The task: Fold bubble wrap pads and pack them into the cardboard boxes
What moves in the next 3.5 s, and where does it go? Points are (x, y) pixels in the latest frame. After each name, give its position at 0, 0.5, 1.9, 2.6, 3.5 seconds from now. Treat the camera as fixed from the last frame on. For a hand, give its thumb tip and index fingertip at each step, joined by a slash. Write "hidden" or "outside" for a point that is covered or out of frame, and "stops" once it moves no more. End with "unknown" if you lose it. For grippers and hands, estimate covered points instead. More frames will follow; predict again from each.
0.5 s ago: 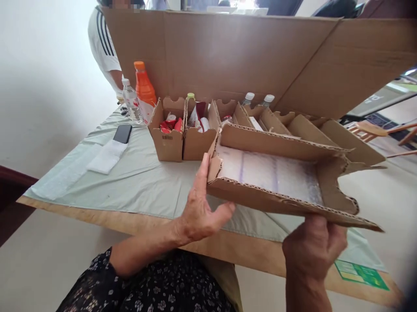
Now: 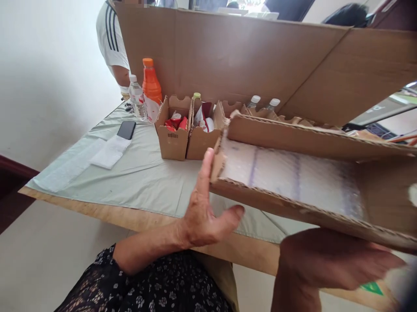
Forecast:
cardboard box lined with bubble wrap pads: (309, 180) (188, 162) (145, 126) stops
left hand: (246, 207)/(212, 150) (164, 203)/(126, 175) (162, 165)/(152, 155) (166, 176)/(167, 171) (171, 200)/(173, 190)

